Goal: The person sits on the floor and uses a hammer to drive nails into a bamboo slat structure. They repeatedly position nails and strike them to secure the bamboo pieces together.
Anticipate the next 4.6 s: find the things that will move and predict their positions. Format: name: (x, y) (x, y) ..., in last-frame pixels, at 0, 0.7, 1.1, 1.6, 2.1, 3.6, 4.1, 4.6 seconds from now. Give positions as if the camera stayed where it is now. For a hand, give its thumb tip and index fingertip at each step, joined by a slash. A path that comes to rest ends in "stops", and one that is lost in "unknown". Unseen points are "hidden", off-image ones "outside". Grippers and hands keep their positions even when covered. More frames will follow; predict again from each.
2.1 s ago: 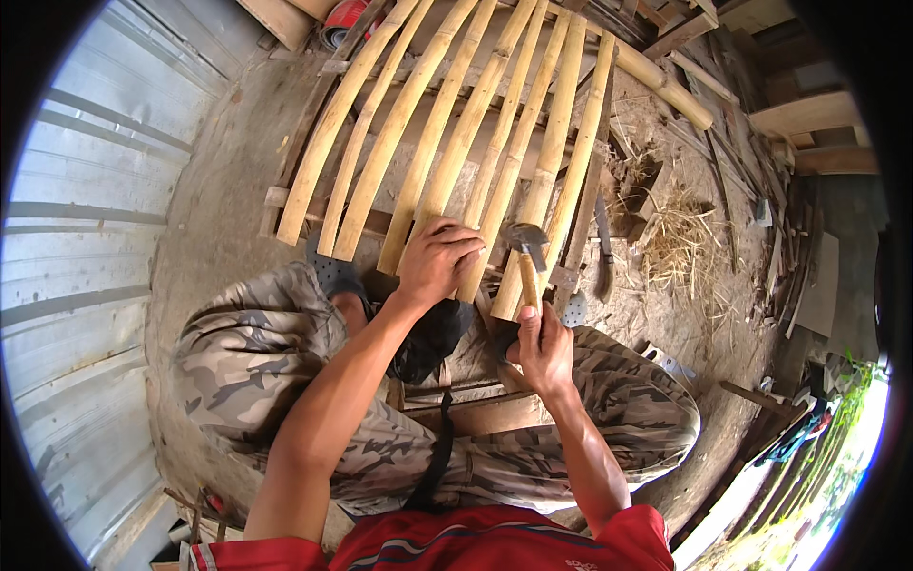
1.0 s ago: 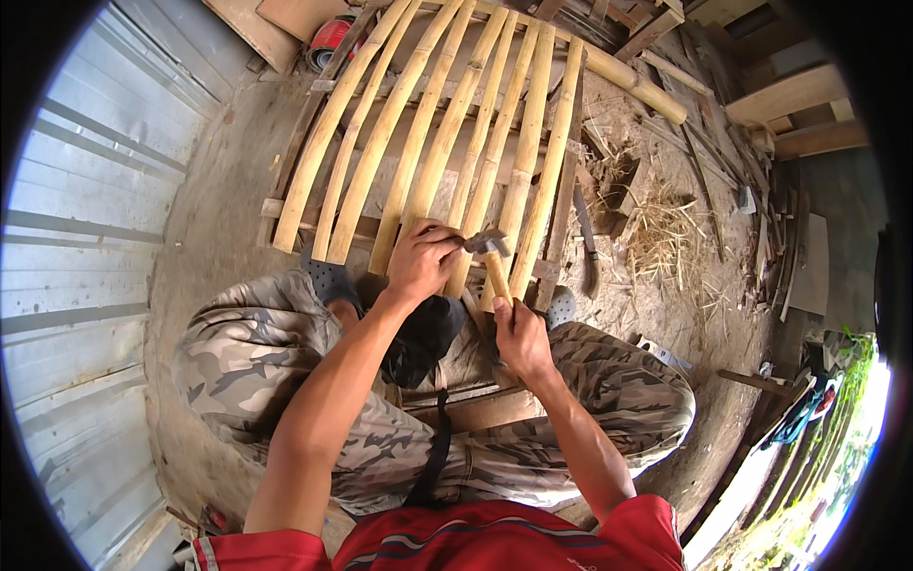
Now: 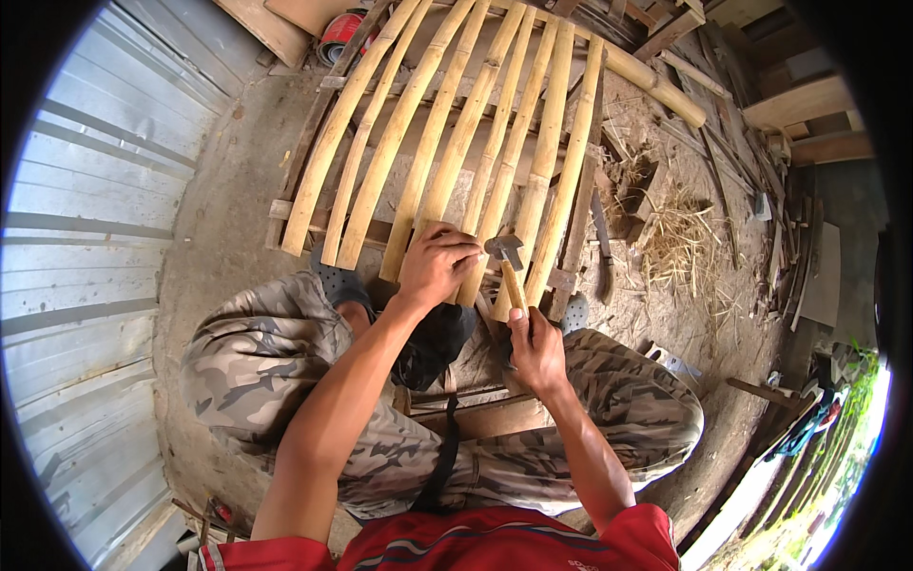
claw hammer with wooden handle: (509, 273) (522, 264) (507, 276) (513, 278) (512, 273) (521, 283) (488, 283) (462, 306)
left hand: (476, 257)/(478, 249) (481, 230)/(479, 207) (522, 204)/(507, 148) (519, 200)/(517, 156) stops
right hand: (514, 309)/(519, 328) (524, 302)/(528, 325) (510, 314)/(517, 332) (510, 316)/(516, 333) (506, 318)/(514, 332) (507, 320)/(517, 334) (488, 326)/(506, 335) (471, 342)/(494, 347)

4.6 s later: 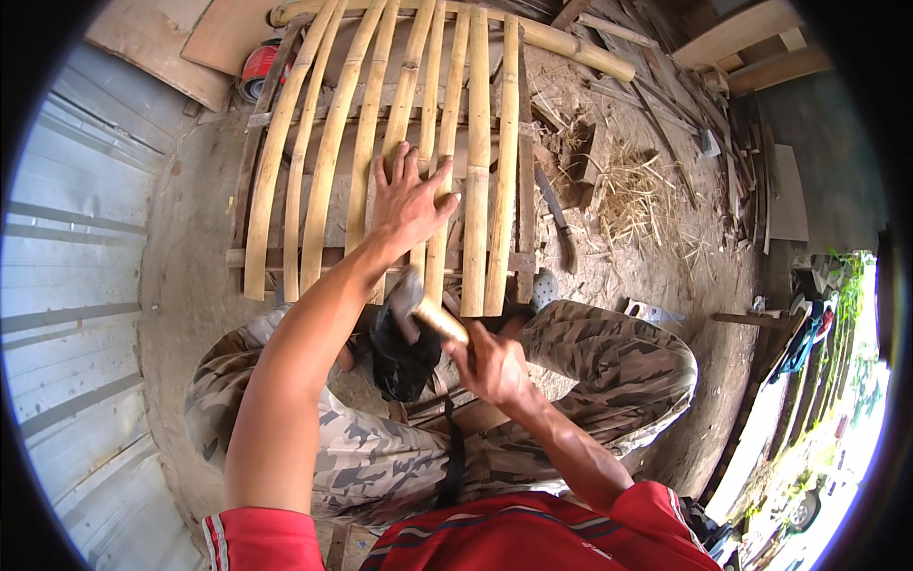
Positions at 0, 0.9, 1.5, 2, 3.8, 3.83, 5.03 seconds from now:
claw hammer with wooden handle: (429, 313) (474, 235) (466, 263) stops
right hand: (446, 346)/(470, 344) (483, 288)/(492, 295) (475, 300)/(494, 309) (474, 307)/(493, 317) (465, 315)/(485, 318) (464, 315)/(482, 312) (474, 307)/(490, 313)

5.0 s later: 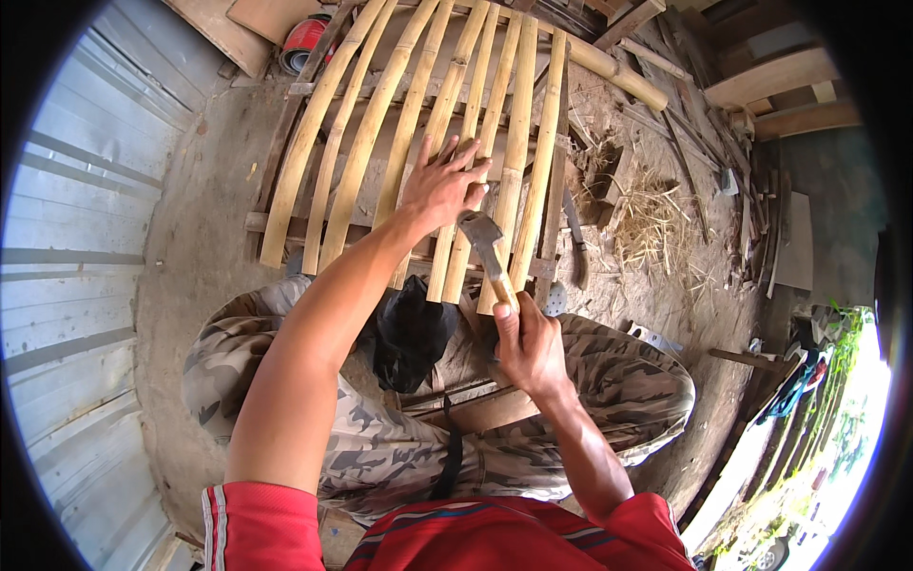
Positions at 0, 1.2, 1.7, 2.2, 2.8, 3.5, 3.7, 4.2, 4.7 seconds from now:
claw hammer with wooden handle: (489, 257) (493, 266) (508, 263) (523, 272) (487, 278) (518, 293) (564, 267) (532, 236) (524, 283)
right hand: (495, 305)/(508, 314) (498, 306)/(509, 317) (503, 307)/(506, 317) (494, 312)/(508, 318) (488, 310)/(501, 330) (521, 325)/(525, 352) (561, 313)/(577, 326) (563, 272)/(582, 267) (562, 306)/(572, 295)

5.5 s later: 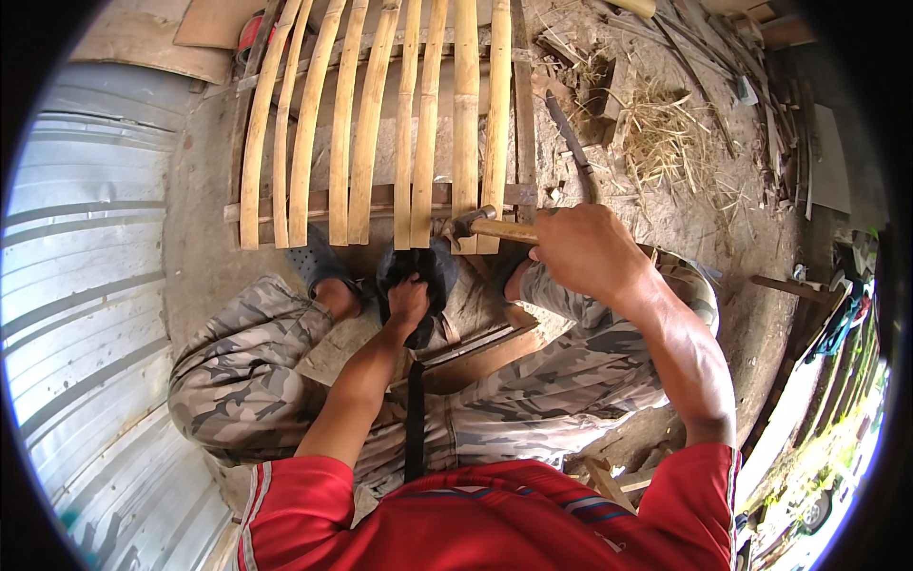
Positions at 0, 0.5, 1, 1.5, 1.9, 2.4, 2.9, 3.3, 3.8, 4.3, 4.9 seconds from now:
small metal nail: hidden hidden (406, 278) (404, 275) (403, 277) (402, 284) (402, 292) (402, 300) (401, 180) (402, 189) (403, 192)
left hand: (421, 292)/(423, 289) (426, 294)/(426, 292) (419, 278)/(416, 276) (416, 274)/(416, 272) (416, 275)/(418, 273) (417, 283)/(416, 280) (418, 304)/(411, 305) (395, 310)/(395, 304) (400, 182)/(397, 175) (399, 192)/(398, 186) (399, 193)/(399, 188)

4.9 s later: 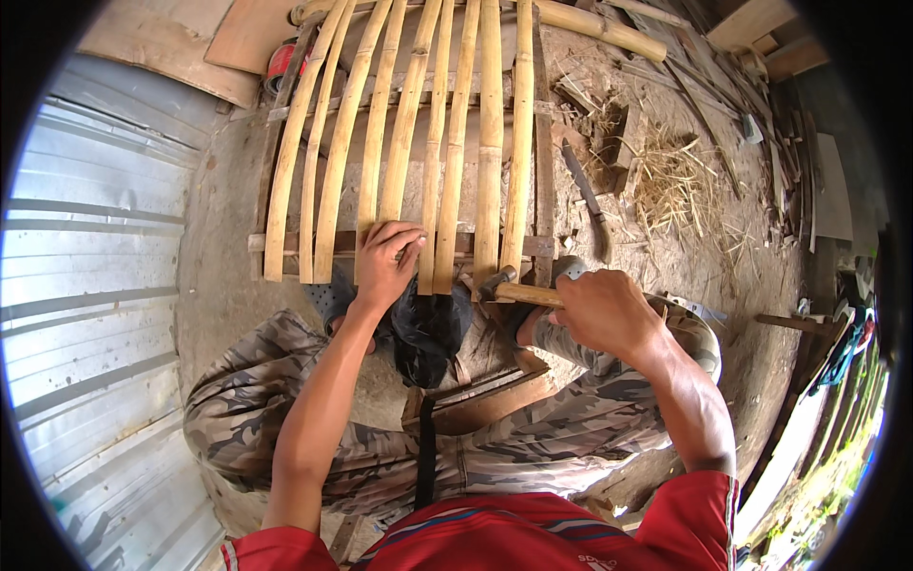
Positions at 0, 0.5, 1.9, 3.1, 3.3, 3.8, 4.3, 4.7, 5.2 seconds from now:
claw hammer with wooden handle: (519, 293) (512, 271) (467, 243) (473, 242) (464, 251) (476, 243) (494, 268) (481, 270) (467, 259)
left hand: (421, 239)/(421, 235) (422, 240)/(423, 235) (429, 243)/(429, 236) (439, 184)/(418, 154) (452, 177)/(421, 140) stops
right hand: (556, 316)/(576, 305) (549, 303)/(571, 289) (474, 290)/(490, 286) (481, 290)/(497, 295) (476, 296)/(491, 295) (475, 297)/(490, 290) (477, 303)/(493, 292) (475, 298)/(492, 296) (483, 301)/(494, 296)

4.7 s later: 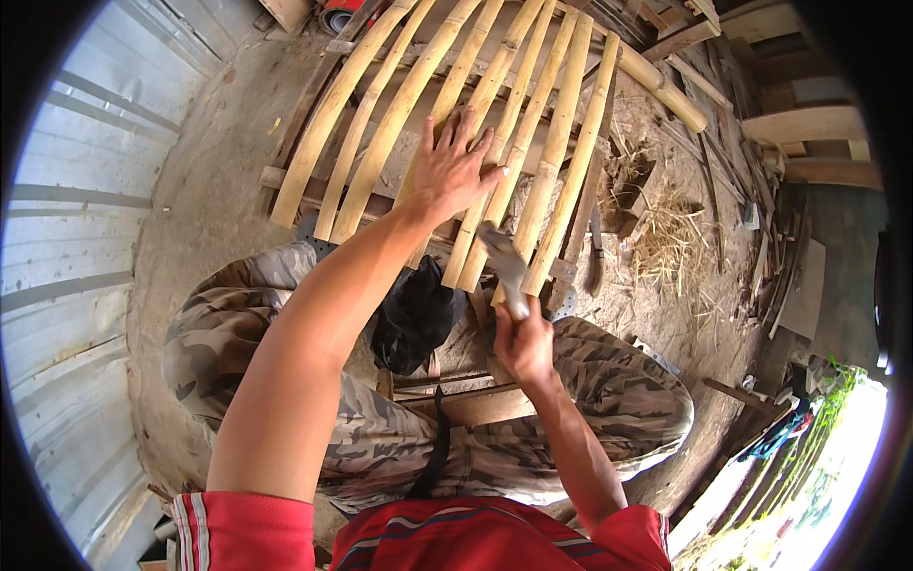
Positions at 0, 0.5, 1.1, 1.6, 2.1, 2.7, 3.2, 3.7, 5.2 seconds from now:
claw hammer with wooden handle: (509, 276) (494, 259) (494, 261) (518, 249) (493, 268) (487, 281) (538, 214) (510, 236) (598, 255)
right hand: (497, 301)/(512, 303) (499, 304)/(510, 303) (498, 302)/(510, 306) (513, 293)/(530, 295) (515, 292)/(536, 278) (513, 294)/(534, 279) (542, 264)/(552, 258) (507, 289)/(519, 290) (557, 268)/(568, 279)

